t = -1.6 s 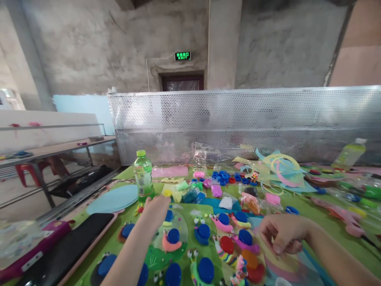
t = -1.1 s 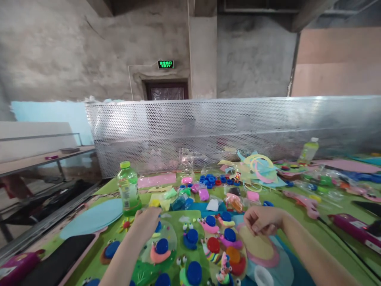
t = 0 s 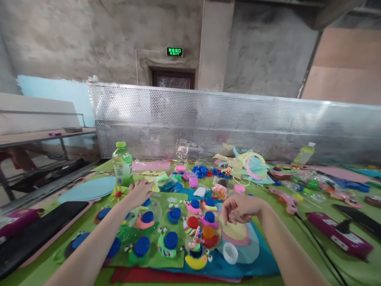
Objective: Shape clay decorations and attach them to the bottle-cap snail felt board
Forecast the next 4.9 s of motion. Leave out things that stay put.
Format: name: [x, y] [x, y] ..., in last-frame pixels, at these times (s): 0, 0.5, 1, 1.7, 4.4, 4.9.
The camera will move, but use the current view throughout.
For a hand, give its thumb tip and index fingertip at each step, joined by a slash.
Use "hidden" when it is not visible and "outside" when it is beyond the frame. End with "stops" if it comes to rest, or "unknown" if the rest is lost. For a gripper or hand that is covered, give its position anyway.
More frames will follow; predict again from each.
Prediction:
bag of pale yellow clay: [152, 183] [153, 176] [199, 192] [185, 180] [159, 177] [159, 177]
left hand: [153, 191]/[152, 183] [156, 176]/[154, 170] [195, 189]/[197, 186] [189, 185]/[191, 168] [152, 188]/[153, 184] [150, 188]/[150, 185]
right hand: [231, 219]/[226, 222] [224, 199]/[221, 199] [214, 201]/[213, 198] [200, 184]/[206, 183] [218, 191]/[220, 188] [218, 187]/[221, 186]

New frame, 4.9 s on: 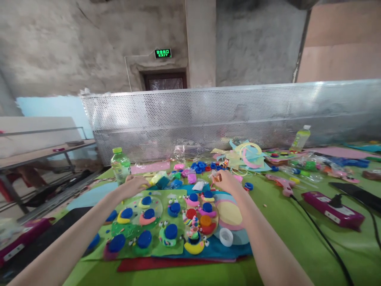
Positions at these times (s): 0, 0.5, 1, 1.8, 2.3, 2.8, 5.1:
left hand: [150, 188]/[150, 186] [140, 188]/[139, 188] [147, 194]/[146, 193] [147, 195]/[146, 194] [145, 194]/[145, 192] [142, 195]/[142, 193] unknown
right hand: [214, 179]/[218, 178] [217, 182]/[213, 177] [215, 185]/[214, 181] [217, 186]/[215, 181] [216, 187]/[215, 183] [215, 187]/[214, 183] [211, 190]/[208, 189]

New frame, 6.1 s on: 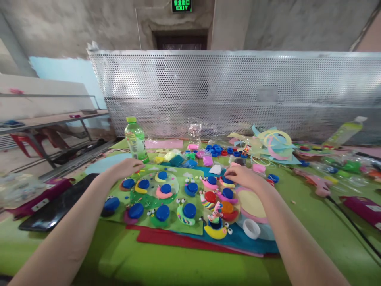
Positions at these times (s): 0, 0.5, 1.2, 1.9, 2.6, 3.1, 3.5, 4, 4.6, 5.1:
bag of brown clay: hidden hidden hidden [237, 167] [216, 163] [209, 170] stops
left hand: [146, 168]/[143, 168] [144, 168]/[140, 169] [150, 163]/[149, 161] [154, 167]/[158, 165] [199, 167]/[204, 165] [196, 175]/[196, 174] [194, 174]/[199, 173] [194, 174]/[197, 172] [195, 174]/[192, 179] [196, 175]/[190, 174]
right hand: [228, 176]/[225, 178] [227, 177]/[223, 178] [229, 175]/[226, 175] [238, 169]/[240, 168] [216, 166]/[215, 162] [206, 174]/[208, 171] [205, 174]/[206, 171] [205, 173]/[209, 168] [202, 176]/[201, 168] [202, 175]/[203, 167]

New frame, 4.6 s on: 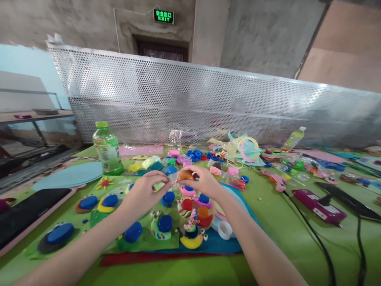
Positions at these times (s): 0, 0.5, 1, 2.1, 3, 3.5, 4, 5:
bag of brown clay: [185, 176] [185, 174] [185, 174] [183, 180] [183, 183] [204, 163] [209, 162] [193, 177]
small piece of brown clay: hidden hidden hidden hidden hidden [154, 170] [165, 172] [165, 178]
left hand: [172, 182]/[169, 187] [173, 183]/[167, 183] [173, 184]/[174, 184] [171, 185]/[173, 189] [177, 189]/[176, 195] [157, 163]/[159, 164] [167, 171]/[170, 171] [169, 181]/[172, 179]
right hand: [180, 183]/[179, 175] [179, 182]/[181, 174] [178, 182]/[181, 174] [176, 185]/[176, 184] [175, 189]/[175, 183] [203, 157]/[202, 153] [202, 161]/[204, 158] [186, 188]/[183, 177]

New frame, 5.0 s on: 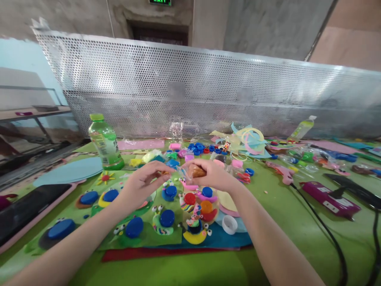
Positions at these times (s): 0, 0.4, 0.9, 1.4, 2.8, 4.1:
bag of brown clay: [195, 171] [187, 176] [180, 177] [180, 178] [185, 173] [196, 161]
left hand: [168, 175]/[173, 174] [172, 180]/[174, 182] [173, 182]/[173, 185] [175, 182]/[175, 185] [174, 179]/[173, 178] [159, 158]/[157, 168]
right hand: [188, 183]/[184, 171] [178, 188]/[177, 176] [174, 188]/[170, 163] [176, 187]/[173, 155] [181, 182]/[176, 153] [188, 169]/[186, 149]

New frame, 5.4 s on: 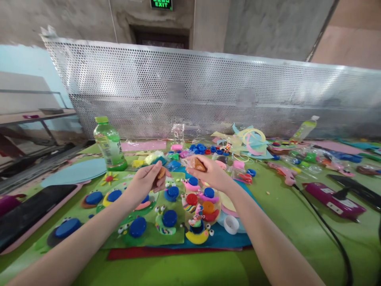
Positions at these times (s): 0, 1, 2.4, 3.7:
bag of brown clay: [196, 164] [213, 161] [186, 173] [199, 165]
left hand: [168, 164]/[167, 177] [173, 169]/[167, 174] [176, 185]/[169, 169] [170, 171]/[173, 184]
right hand: [187, 169]/[188, 163] [209, 167]/[210, 161] [184, 183]/[179, 165] [194, 165]/[198, 159]

